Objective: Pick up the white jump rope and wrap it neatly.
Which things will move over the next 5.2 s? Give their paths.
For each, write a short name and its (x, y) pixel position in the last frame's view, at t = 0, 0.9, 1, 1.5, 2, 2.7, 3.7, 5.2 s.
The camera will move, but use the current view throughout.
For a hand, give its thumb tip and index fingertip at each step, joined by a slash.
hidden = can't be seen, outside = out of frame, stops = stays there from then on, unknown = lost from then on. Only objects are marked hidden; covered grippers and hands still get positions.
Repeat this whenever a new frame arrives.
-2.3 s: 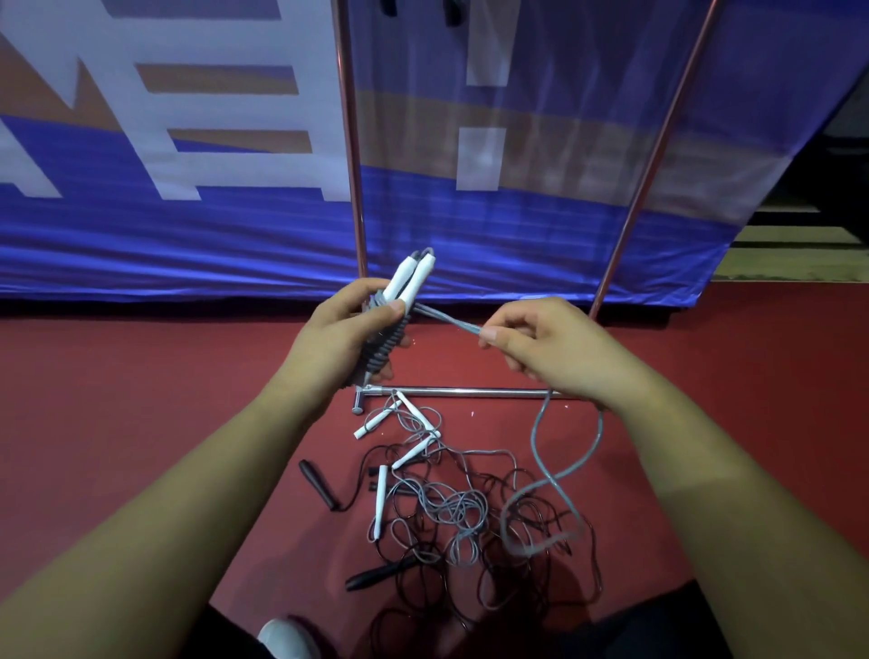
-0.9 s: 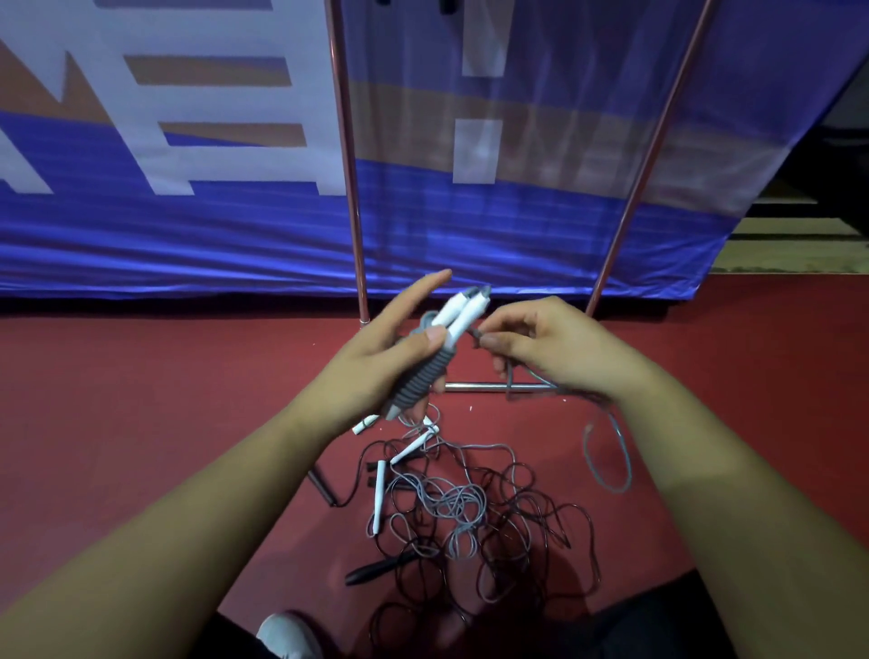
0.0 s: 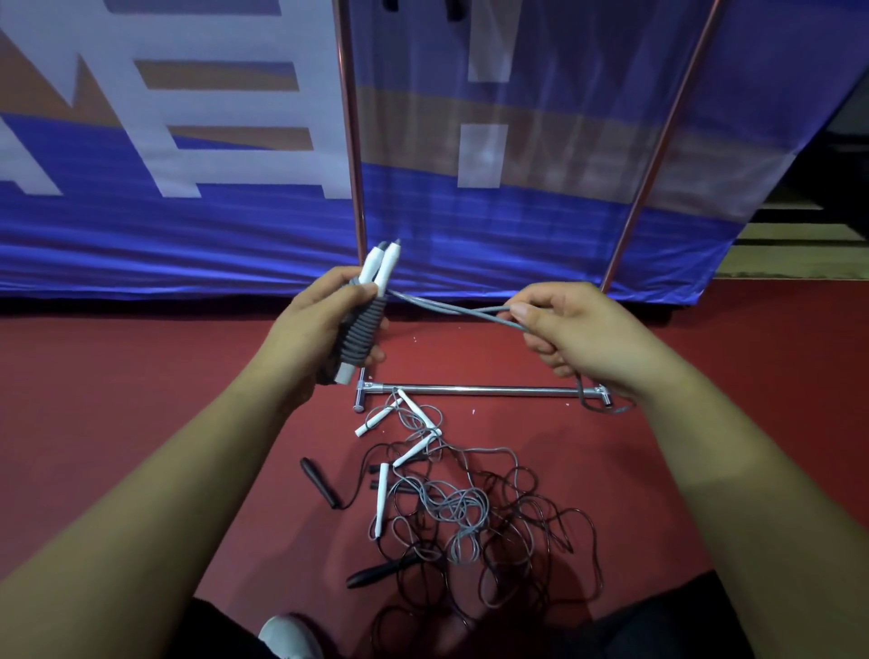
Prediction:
white-handled jump rope with gray cord: (365, 323) (389, 306) (407, 325) (459, 399) (422, 353) (415, 336) (401, 355) (448, 361)
left hand: (373, 285)/(383, 281) (406, 317)/(388, 294) (423, 334)/(407, 308) (485, 413)/(469, 385) (447, 329)/(460, 293) (441, 346)/(418, 323) (414, 297)/(429, 337) (484, 360)/(471, 379)
right hand: (509, 307)/(505, 326) (462, 345)/(471, 354) (466, 337)/(474, 350) (492, 308)/(505, 326) (488, 343)/(486, 349) (454, 361)/(458, 371) (466, 348)/(455, 353) (468, 329)/(486, 327)

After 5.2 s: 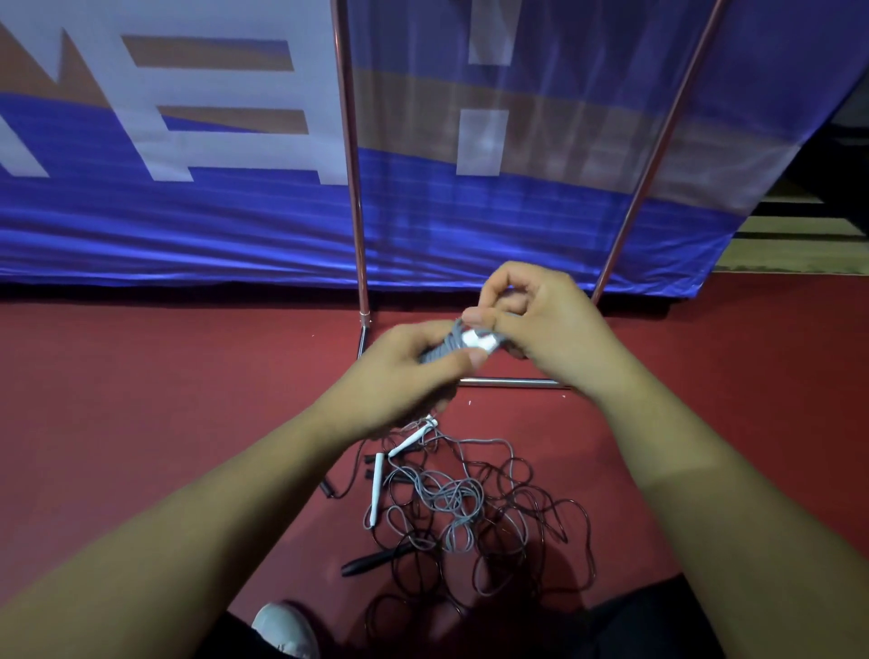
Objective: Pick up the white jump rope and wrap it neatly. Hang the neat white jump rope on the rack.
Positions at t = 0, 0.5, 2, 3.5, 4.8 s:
white-handled jump rope with gray cord: (444, 351) (414, 355) (421, 364) (429, 299) outside
left hand: (481, 350)/(467, 370) (430, 285)/(453, 299) (439, 295)/(462, 318) (460, 258)/(456, 245) outside
right hand: (465, 318)/(484, 317) (464, 313)/(465, 327) (469, 307)/(462, 312) (496, 208)/(495, 204) outside

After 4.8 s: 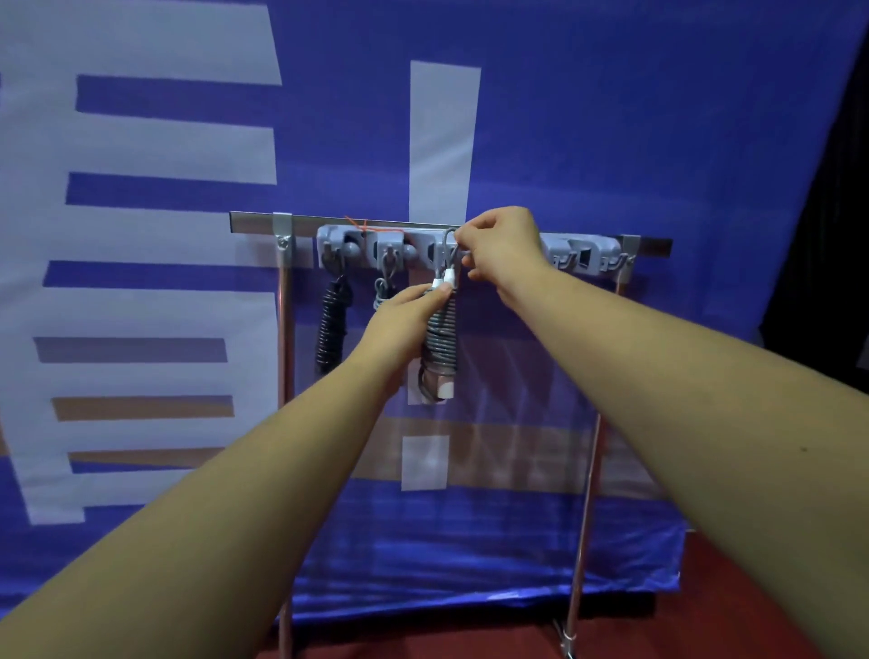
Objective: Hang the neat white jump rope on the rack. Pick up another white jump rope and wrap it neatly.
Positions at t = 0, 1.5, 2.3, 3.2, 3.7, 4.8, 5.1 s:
white-handled jump rope with gray cord: (441, 334) hidden hidden (448, 497) stops
left hand: (450, 284)/(455, 289) outside outside outside outside outside outside
right hand: (466, 239)/(460, 244) outside outside outside outside outside outside

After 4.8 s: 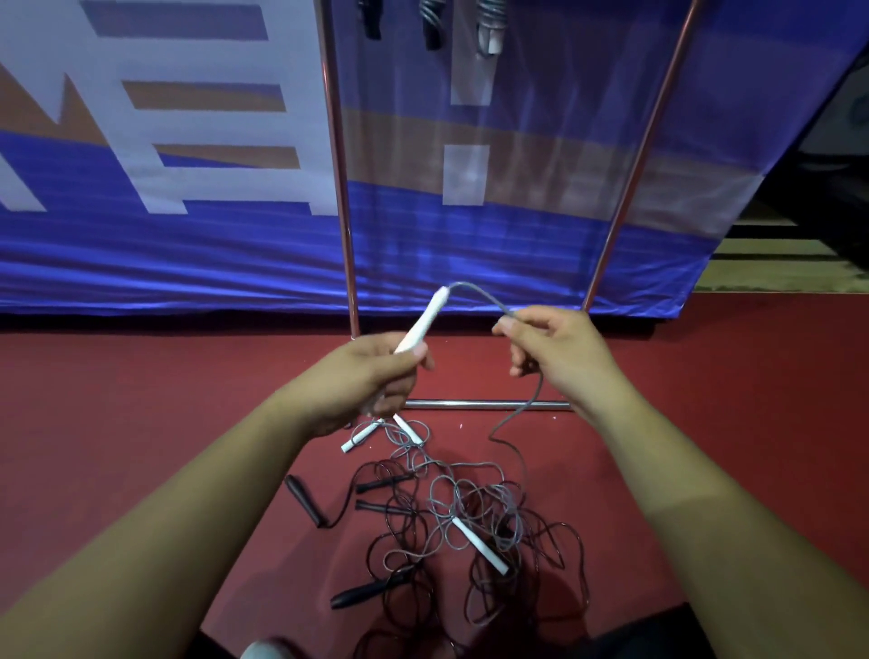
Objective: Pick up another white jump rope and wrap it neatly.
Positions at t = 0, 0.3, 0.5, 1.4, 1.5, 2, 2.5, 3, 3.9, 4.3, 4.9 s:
white-handled jump rope with gray cord: (497, 435) (495, 384) (488, 386) (454, 382) (446, 384) (434, 365) (474, 374) (454, 397) (463, 400) (430, 434) (472, 386)
left hand: (425, 352)/(429, 370) (328, 276)/(334, 293) (346, 289)/(342, 299) (336, 313)/(341, 319) (350, 322)/(349, 332) (420, 339)/(428, 334) (345, 313)/(349, 310) (433, 341)/(419, 352) (395, 310)/(387, 323) (410, 330)/(416, 327) (379, 318)/(384, 313)
right hand: (502, 323)/(495, 335) (503, 400)/(514, 416) (490, 409)/(494, 412) (482, 393)/(491, 407) (465, 388)/(473, 404) (443, 372)/(443, 380) (495, 407)/(501, 413) (466, 393)/(469, 396) (485, 417)/(498, 425) (463, 397)/(472, 414) (516, 378)/(517, 395)

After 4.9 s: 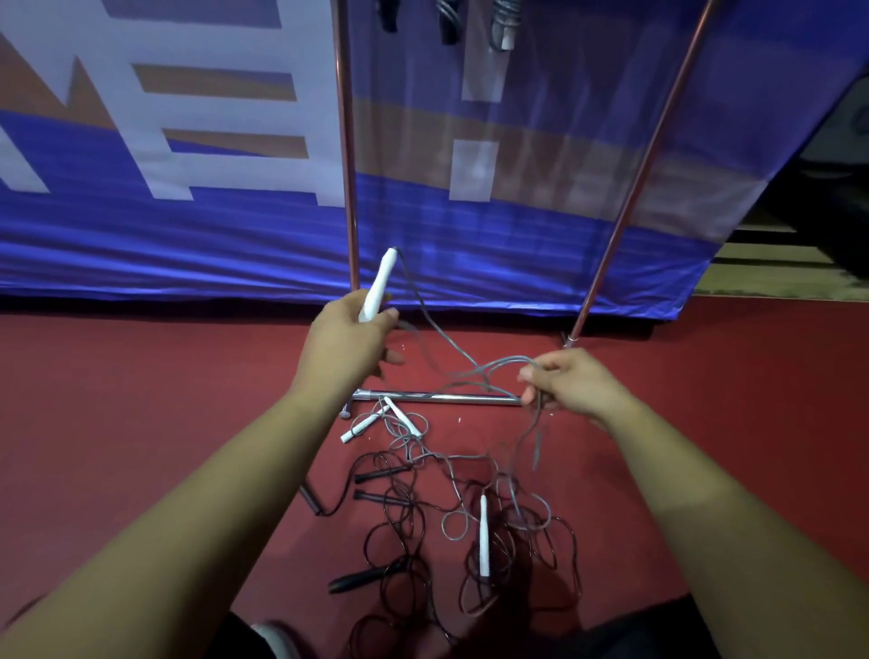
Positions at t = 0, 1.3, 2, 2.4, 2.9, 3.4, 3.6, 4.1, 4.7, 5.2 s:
white-handled jump rope with gray cord: (485, 378) (458, 377) (455, 439) (445, 460) (429, 446) (426, 483) (430, 462) (466, 379) (464, 434) (439, 454)
left hand: (390, 310)/(395, 305) (444, 342)/(431, 353) (457, 363)/(453, 368) (370, 287)/(355, 309) (461, 372)/(453, 386) (355, 307)/(362, 300) (451, 342)/(440, 336) (355, 270)/(348, 278) (430, 330)/(420, 338) (428, 344)/(434, 338)
right hand: (521, 373)/(522, 390) (465, 387)/(475, 403) (450, 382)/(461, 399) (488, 393)/(503, 417) (450, 386)/(471, 402) (509, 376)/(507, 379) (461, 369)/(460, 365) (511, 429)/(518, 447) (464, 392)/(473, 404) (465, 372)/(461, 390)

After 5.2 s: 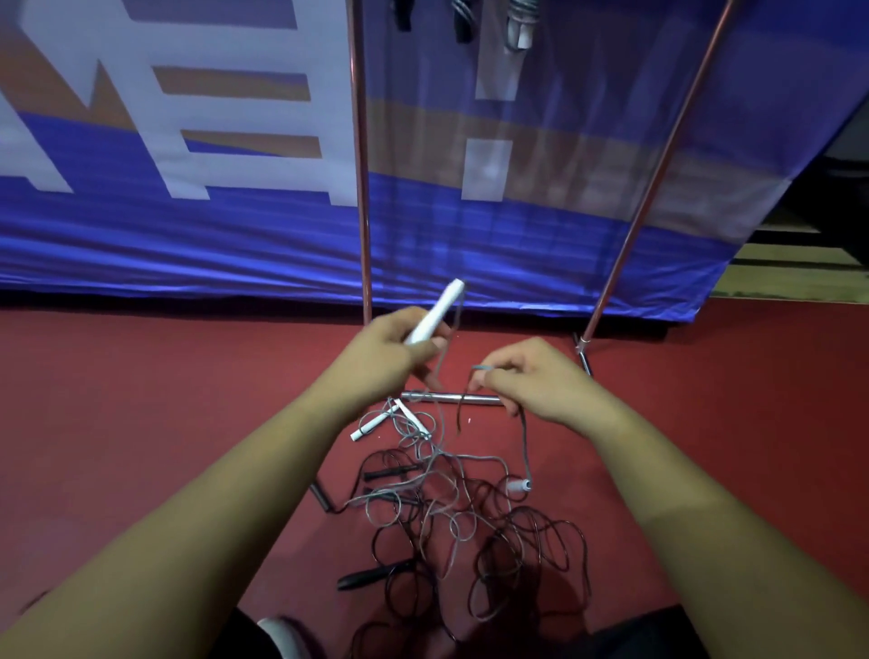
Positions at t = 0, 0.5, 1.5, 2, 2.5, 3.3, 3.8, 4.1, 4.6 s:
white-handled jump rope with gray cord: (448, 455) (463, 395) (471, 388) (480, 385) (490, 365) (362, 288) (339, 284) (342, 298) (385, 369)
left hand: (437, 344)/(444, 338) (450, 316)/(433, 317) (495, 379)/(510, 376) (505, 378)/(525, 377) (517, 388)/(511, 387) (383, 274)/(374, 264) (343, 248)/(363, 239) (357, 268)/(366, 270) (368, 336)/(368, 323)
right hand: (474, 373)/(471, 390) (508, 424)/(522, 430) (517, 316)/(510, 314) (531, 314)/(526, 326) (542, 307)/(536, 315) (429, 383)/(418, 401) (411, 393)/(401, 420) (398, 409)/(390, 441) (449, 394)/(447, 397)

